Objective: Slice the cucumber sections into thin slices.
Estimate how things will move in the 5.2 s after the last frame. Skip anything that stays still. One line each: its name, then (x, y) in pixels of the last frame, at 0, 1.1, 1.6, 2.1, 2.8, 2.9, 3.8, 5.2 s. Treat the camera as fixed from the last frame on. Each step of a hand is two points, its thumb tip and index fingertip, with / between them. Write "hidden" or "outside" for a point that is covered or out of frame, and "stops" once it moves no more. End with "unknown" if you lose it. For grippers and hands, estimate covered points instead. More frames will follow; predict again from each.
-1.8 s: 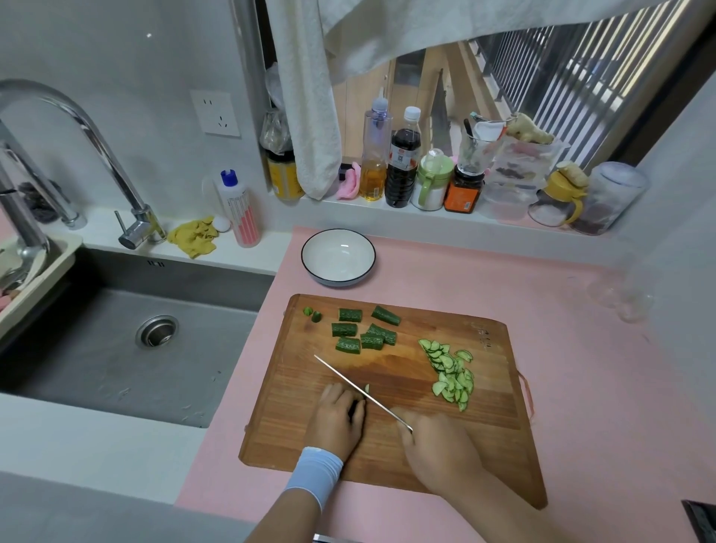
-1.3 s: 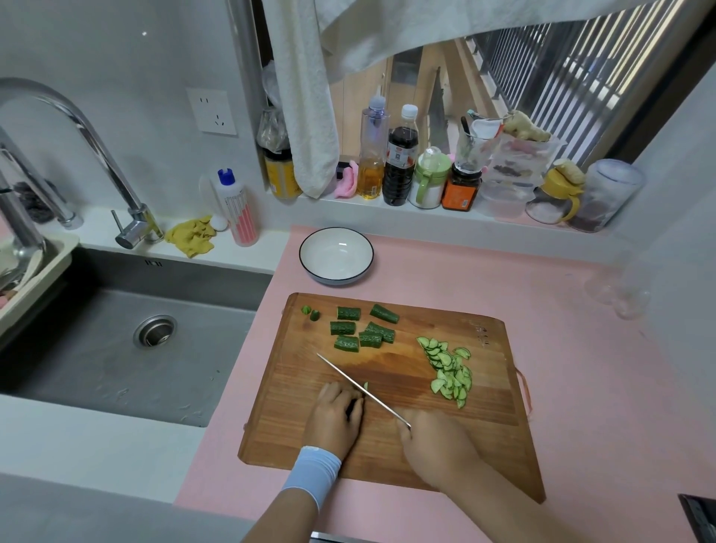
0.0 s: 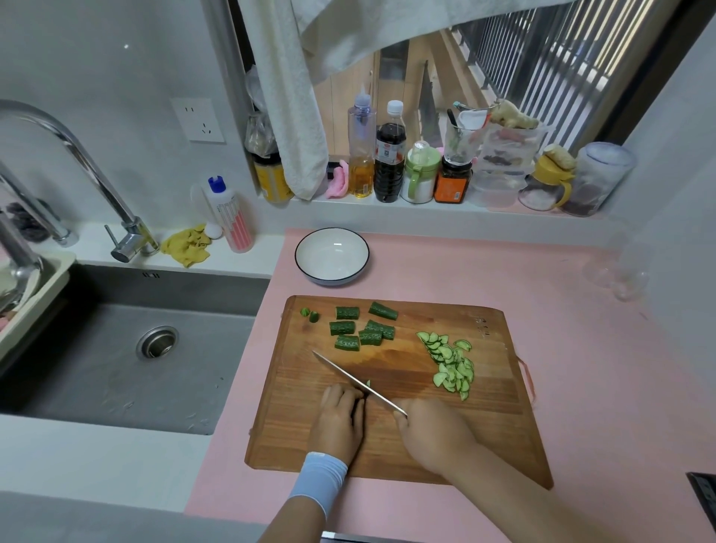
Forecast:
steel cleaver with dark handle: (366, 387) (362, 392) (372, 402) (367, 393) (374, 407) (370, 404) (377, 410) (360, 400)
right hand: (400, 409)/(396, 419) (396, 414)/(402, 431) (404, 421)/(397, 423) (401, 417)/(409, 436) (412, 425)/(410, 436) (409, 424)/(407, 439) (416, 430)/(405, 424) (397, 421)/(399, 435)

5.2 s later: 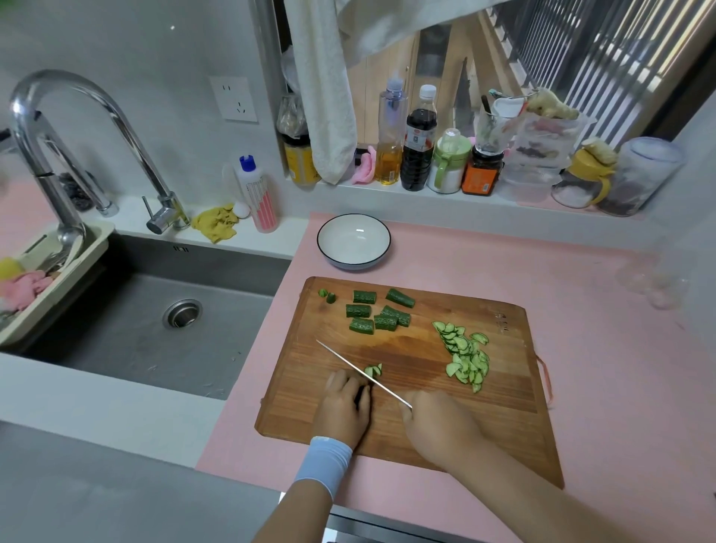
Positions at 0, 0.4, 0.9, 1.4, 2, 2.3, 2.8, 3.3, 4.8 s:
steel cleaver with dark handle: (370, 378) (373, 383) (383, 390) (368, 381) (377, 386) (368, 378) (380, 391) (368, 382) (371, 388)
right hand: (405, 402)/(406, 417) (408, 406)/(400, 404) (418, 412)/(417, 427) (405, 406)/(401, 412) (412, 411)/(416, 427) (402, 401)/(412, 420) (415, 411)/(406, 412) (403, 407)/(405, 422) (406, 410)/(402, 415)

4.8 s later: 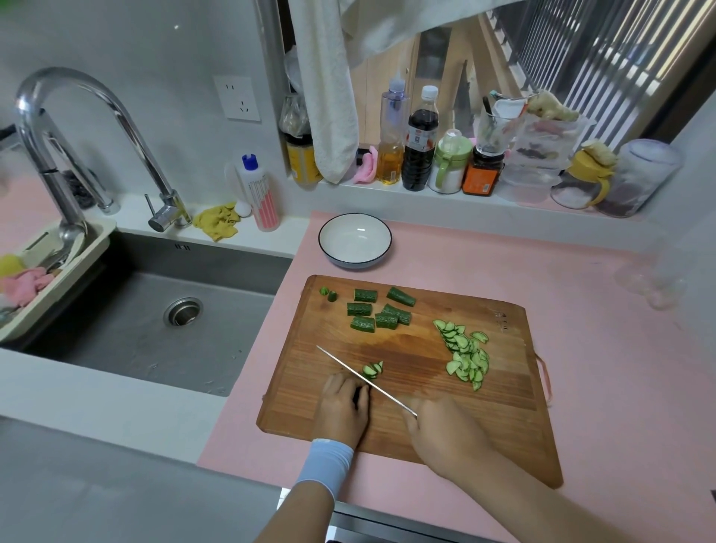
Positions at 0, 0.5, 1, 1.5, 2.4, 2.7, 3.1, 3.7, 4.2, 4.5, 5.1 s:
right hand: (407, 406)/(403, 412) (416, 412)/(417, 428) (404, 404)/(404, 416) (418, 414)/(412, 418) (415, 414)/(414, 427) (417, 416)/(414, 427) (403, 404)/(407, 421) (416, 418)/(414, 428) (402, 404)/(410, 425) (401, 407)/(403, 419) (413, 413)/(415, 432)

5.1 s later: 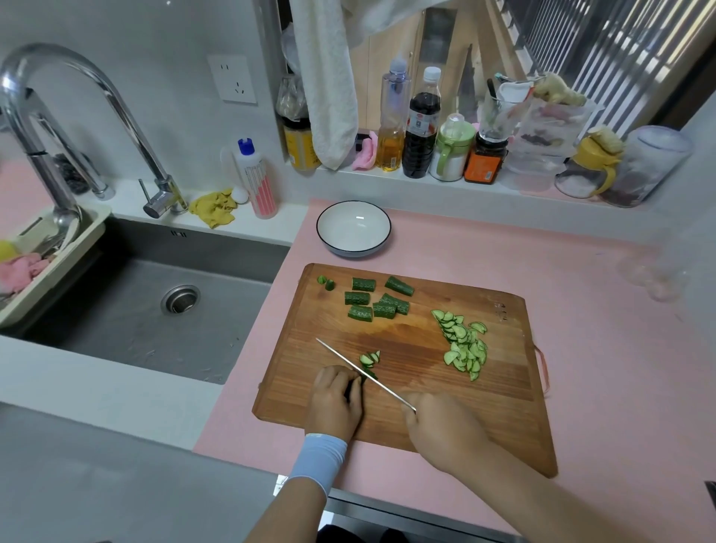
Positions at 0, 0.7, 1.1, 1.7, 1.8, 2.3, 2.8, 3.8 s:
right hand: (409, 403)/(411, 421) (408, 406)/(407, 421) (393, 393)/(399, 411) (413, 408)/(413, 424) (413, 408)/(417, 427) (395, 392)/(402, 409) (413, 406)/(411, 416) (401, 399)/(403, 411)

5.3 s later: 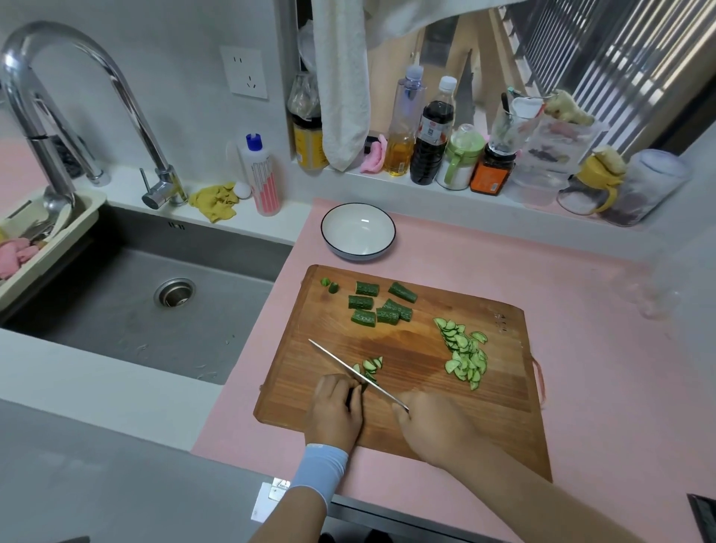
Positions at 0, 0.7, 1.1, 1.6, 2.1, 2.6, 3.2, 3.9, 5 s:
right hand: (396, 401)/(406, 421) (401, 406)/(399, 415) (401, 409)/(409, 427) (389, 401)/(391, 416) (407, 411)/(418, 433) (389, 402)/(395, 418) (408, 411)/(414, 429) (399, 405)/(405, 425) (388, 395)/(404, 417)

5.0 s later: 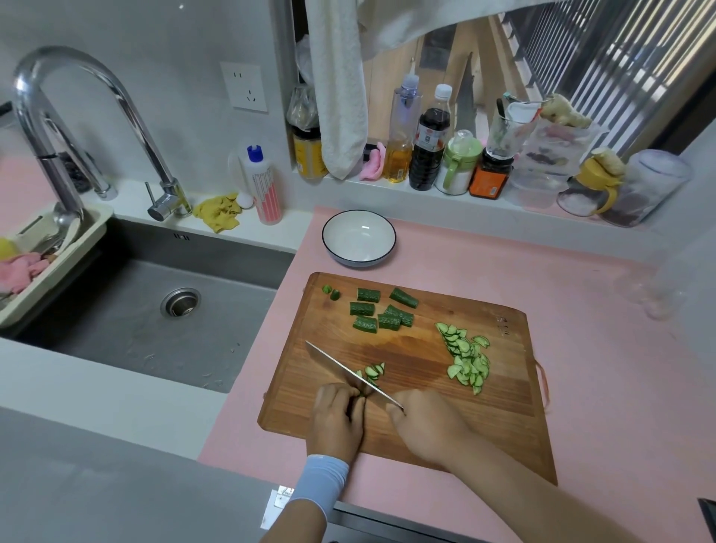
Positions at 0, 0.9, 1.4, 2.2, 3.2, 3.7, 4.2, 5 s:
steel cleaver with dark handle: (359, 382) (427, 388) (428, 389) (415, 384) (412, 389) (462, 368) (393, 386) (361, 426)
cucumber piece with thin slices: (373, 374) (407, 366) (412, 364) (397, 358) (362, 380) (403, 370) (409, 374) (409, 374)
left hand: (359, 401)/(356, 399) (415, 371)/(413, 360) (415, 368)/(410, 366) (362, 363)/(397, 362) (310, 338)/(331, 332) (410, 386)/(398, 362) (326, 361)/(340, 358) (314, 365)/(306, 385)
right hand: (389, 402)/(405, 423) (471, 443)/(450, 407) (489, 448)/(461, 416) (466, 390)/(445, 382) (450, 407)/(439, 396) (486, 409)/(482, 430) (419, 419)/(399, 410) (372, 482)/(377, 453)

